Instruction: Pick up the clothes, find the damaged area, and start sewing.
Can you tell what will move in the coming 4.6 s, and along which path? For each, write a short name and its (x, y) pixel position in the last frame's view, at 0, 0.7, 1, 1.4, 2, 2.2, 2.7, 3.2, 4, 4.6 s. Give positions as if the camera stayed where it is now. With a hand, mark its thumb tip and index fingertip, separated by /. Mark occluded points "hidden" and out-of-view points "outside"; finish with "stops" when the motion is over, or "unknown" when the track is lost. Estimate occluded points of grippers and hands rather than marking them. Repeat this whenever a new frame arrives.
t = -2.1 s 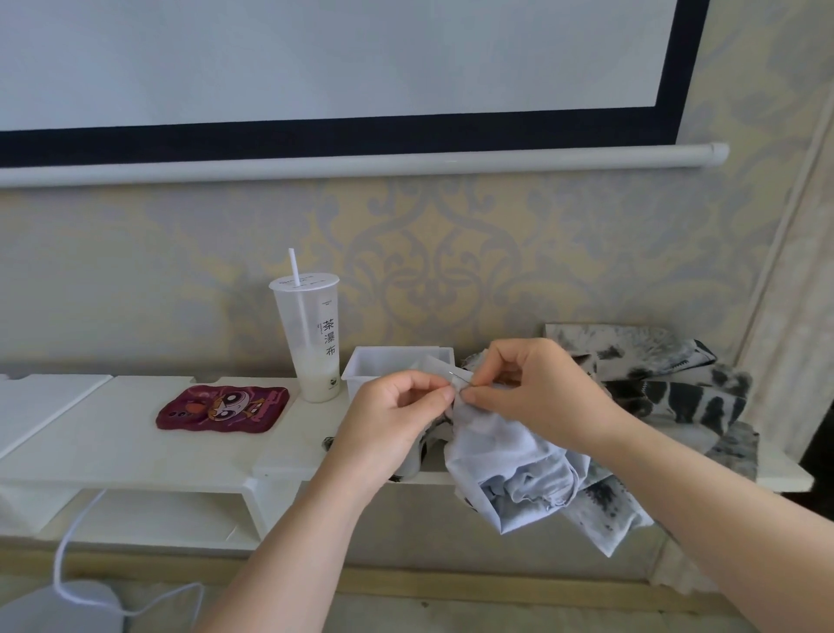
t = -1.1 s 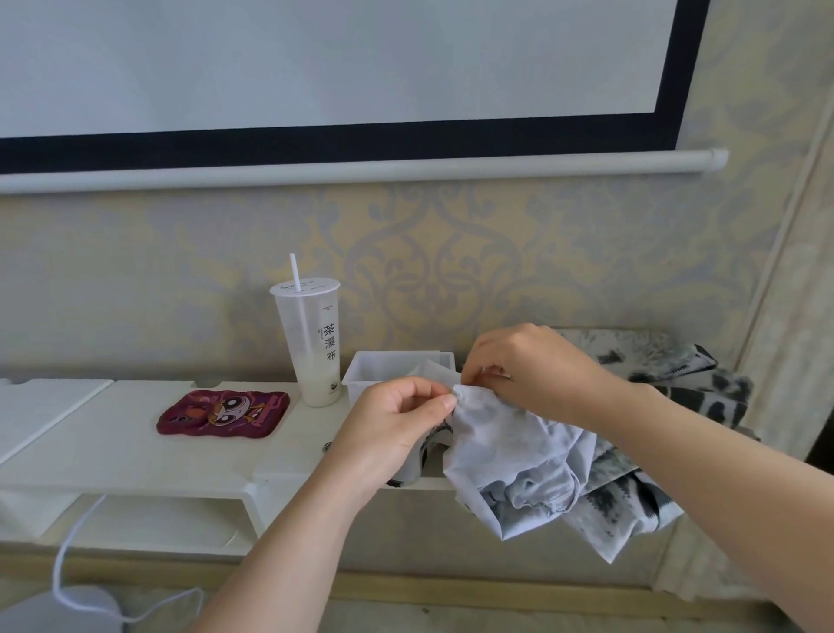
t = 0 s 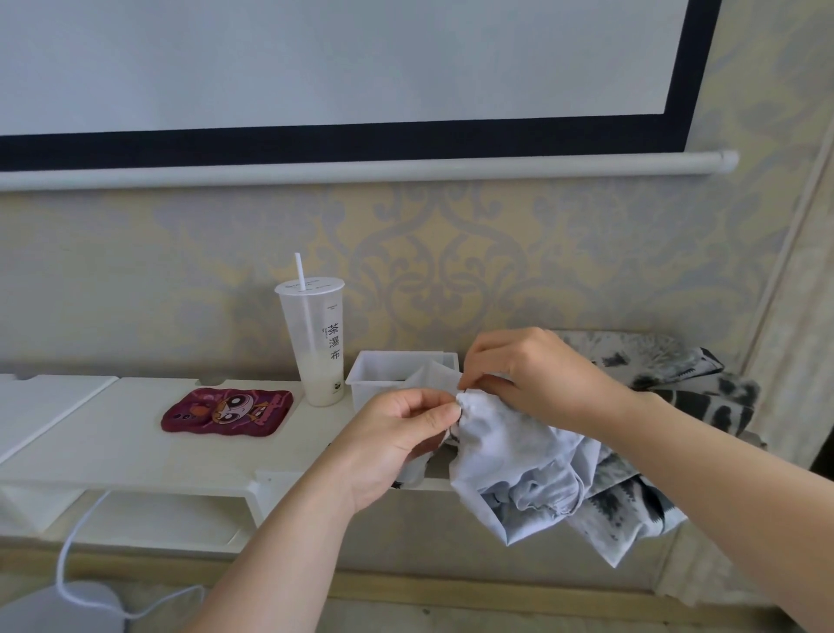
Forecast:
black, white and grey patterned garment: (563, 463) (562, 462) (561, 462) (562, 462) (558, 466) (559, 456) (561, 456) (558, 467) (538, 488) (536, 488)
sewing needle with white thread: hidden hidden hidden hidden (442, 370) (482, 296) (459, 340) (453, 358) (445, 386) (441, 382)
left hand: (460, 410)/(467, 417) (459, 390)/(468, 396) (456, 387)/(468, 390) (455, 387)/(465, 392) (438, 369)/(447, 381) (425, 367)/(432, 380) (424, 361)/(433, 367) (435, 393)/(440, 393) (429, 376)/(438, 382) (426, 373)/(436, 376)
right hand: (472, 378)/(461, 393) (473, 373)/(469, 380) (474, 373)/(463, 379) (468, 372)/(455, 379) (442, 356)/(443, 363) (474, 299)/(472, 310) (454, 349)/(451, 360) (480, 370)/(479, 376) (470, 370)/(461, 366) (467, 372)/(458, 368)

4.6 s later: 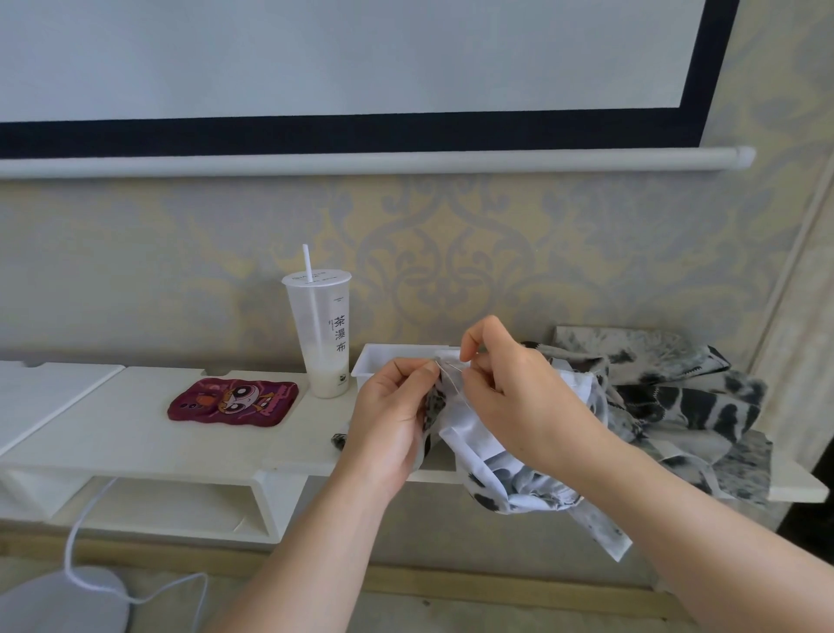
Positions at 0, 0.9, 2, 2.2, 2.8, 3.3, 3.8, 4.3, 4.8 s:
black, white and grey patterned garment: (542, 480) (551, 467) (564, 462) (564, 467) (552, 469) (549, 469) (541, 468) (558, 447) (559, 446)
sewing needle with white thread: (448, 375) (447, 378) (466, 357) (470, 352) (477, 334) (506, 331) (541, 320) (498, 289) (457, 349)
left hand: (433, 365)/(444, 369) (432, 368)/(440, 376) (459, 372)/(464, 381) (457, 373)/(466, 364) (465, 375)/(469, 394) (442, 363)/(444, 373) (443, 330)/(453, 322) (439, 321)/(450, 315) (437, 322)/(452, 319)
right hand: (474, 364)/(465, 360) (456, 379)/(452, 388) (457, 368)/(444, 409) (459, 371)/(439, 389) (459, 354)/(455, 374) (483, 345)/(476, 363) (518, 326)/(511, 327) (498, 301)/(490, 315) (476, 345)/(462, 350)

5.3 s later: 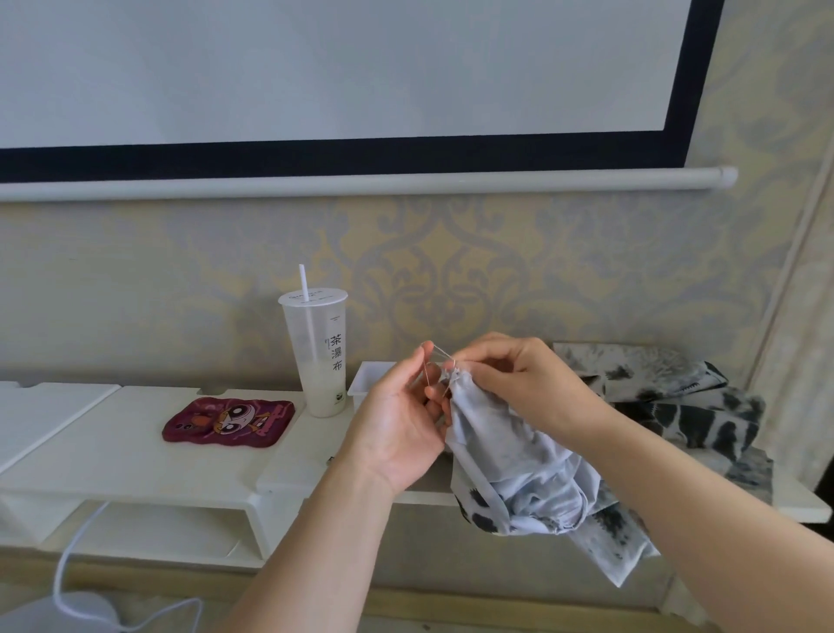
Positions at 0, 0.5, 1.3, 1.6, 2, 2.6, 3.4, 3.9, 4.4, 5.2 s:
black, white and grey patterned garment: (558, 470) (557, 476) (560, 475) (558, 473) (557, 475) (558, 468) (575, 458) (583, 457) stops
sewing needle with white thread: (442, 362) (450, 357) (449, 364) (462, 335) (448, 365) (482, 317) (489, 303) (523, 231) (526, 210) (504, 237)
left hand: (432, 346)/(441, 347) (433, 344)/(443, 349) (428, 341)/(444, 352) (444, 351)/(456, 367) (424, 350)/(436, 355) (454, 358)/(469, 368) (506, 397)/(494, 412) (520, 394)/(514, 406) (520, 417)/(522, 418) (536, 395)/(534, 404)
right hand: (458, 362)/(442, 367) (476, 362)/(460, 357) (477, 369)/(461, 372) (478, 354)/(462, 351) (468, 371)/(454, 374) (472, 337)/(472, 353) (482, 313)/(481, 328) (516, 240)/(514, 254) (520, 220)/(518, 235) (506, 246)/(504, 261)

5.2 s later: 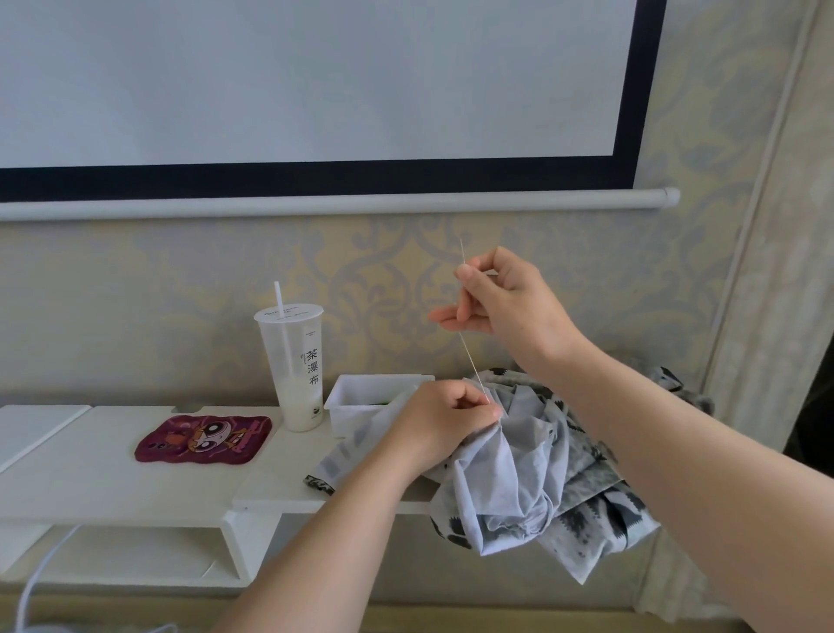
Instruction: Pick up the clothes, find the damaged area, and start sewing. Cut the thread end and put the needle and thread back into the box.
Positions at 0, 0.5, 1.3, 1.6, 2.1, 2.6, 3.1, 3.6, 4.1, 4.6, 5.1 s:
black, white and grey patterned garment: (542, 461) (542, 466) (542, 463) (541, 469) (539, 471) (541, 483) (533, 468) (501, 478) (497, 480) (521, 461) (525, 496)
sewing needle with white thread: (464, 257) (477, 251) (479, 333) hidden hidden hidden hidden hidden hidden hidden hidden
green thread snips: hidden hidden hidden hidden hidden (388, 400) (388, 400) (390, 402) (390, 403) (427, 336) (467, 419)
left hand: (501, 403)/(498, 412) (503, 420)/(499, 417) (455, 377)/(459, 382) (442, 378)/(444, 377) (427, 377)/(421, 366) (461, 412)/(459, 399) (389, 415)/(379, 391) (374, 416)/(379, 396) (364, 405)/(380, 397) (428, 418)/(432, 402) (431, 416)/(436, 422)
right hand: (466, 265)/(464, 279) (476, 260)/(477, 272) (471, 346)/(464, 350) (452, 368)/(458, 349) (457, 386)/(477, 396) (485, 411)/(499, 423) (433, 381)/(431, 377) (402, 400)/(403, 400) (400, 392)/(401, 387) (438, 330)/(424, 334) (444, 398)/(440, 424)

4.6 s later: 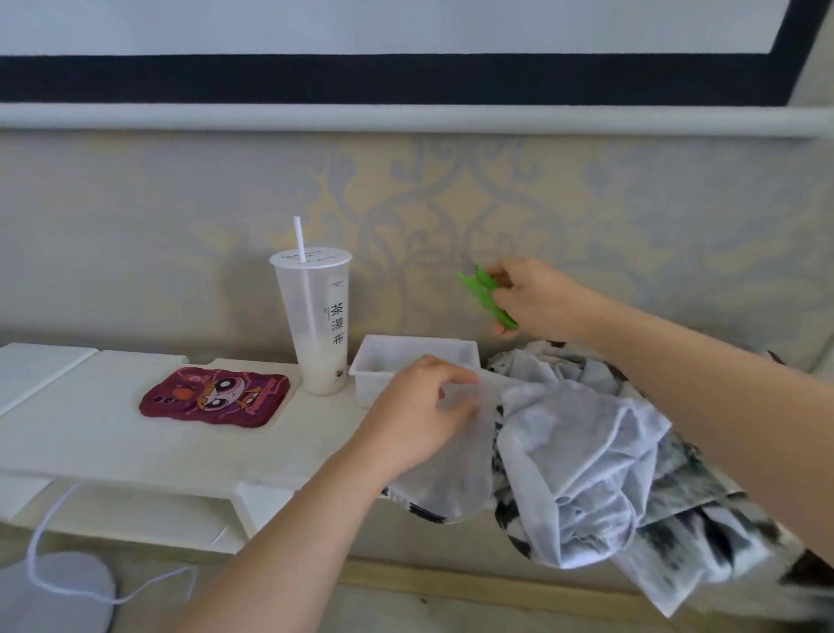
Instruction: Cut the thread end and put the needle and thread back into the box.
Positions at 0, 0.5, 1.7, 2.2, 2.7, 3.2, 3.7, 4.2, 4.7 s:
black, white and grey patterned garment: (593, 457) (604, 505) (635, 432) (635, 431) (562, 451) stops
sewing needle with white thread: hidden hidden hidden hidden (443, 310) (380, 308) (407, 292) (451, 311) (468, 324)
green thread snips: (486, 295) (539, 406) (528, 428) (526, 426) (474, 311) (427, 327) hidden hidden hidden
left hand: (478, 396)/(483, 376) (483, 395)/(491, 402) (487, 381)/(498, 386) (487, 381)/(498, 385) (406, 275)/(410, 282) (346, 239)/(356, 247) (360, 233)/(370, 241) (416, 325)/(424, 322) (415, 370)/(422, 361)
right hand: (496, 288)/(478, 292) (507, 376)/(497, 406) (506, 386)/(499, 431) (504, 387)/(497, 427) (468, 296)/(475, 321) (448, 301)/(439, 319) (390, 317)/(385, 320) (466, 300)/(465, 309) (473, 293)/(481, 299)

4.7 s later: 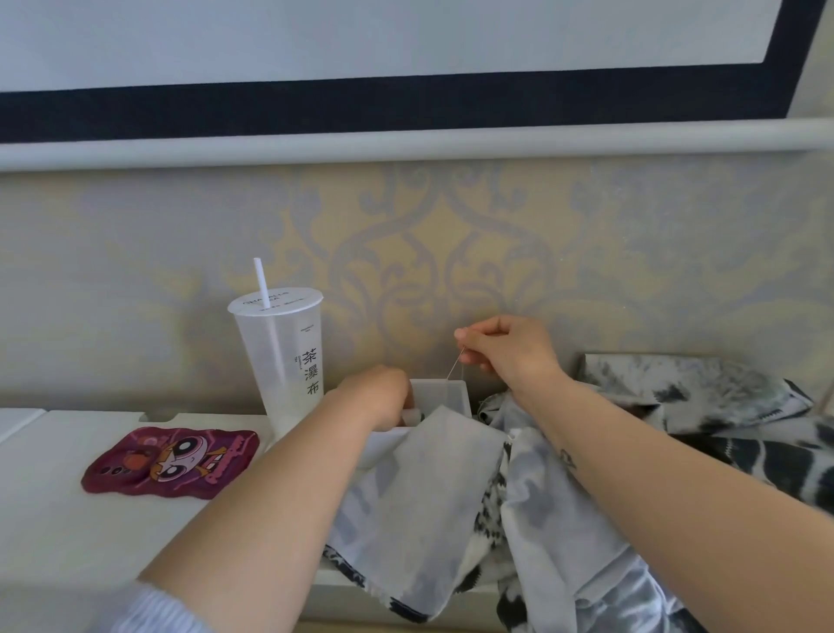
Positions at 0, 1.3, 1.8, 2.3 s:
sewing needle with white thread: (455, 365) (408, 342) hidden hidden
spool of white thread: (408, 418) (397, 374) (403, 409) hidden
left hand: (400, 417)/(407, 404) (408, 379)/(408, 367) (403, 408)/(400, 390) (412, 420)/(416, 411)
right hand: (458, 331)/(468, 337) (444, 309)/(431, 315) (418, 396)/(415, 398) (495, 491)/(482, 458)

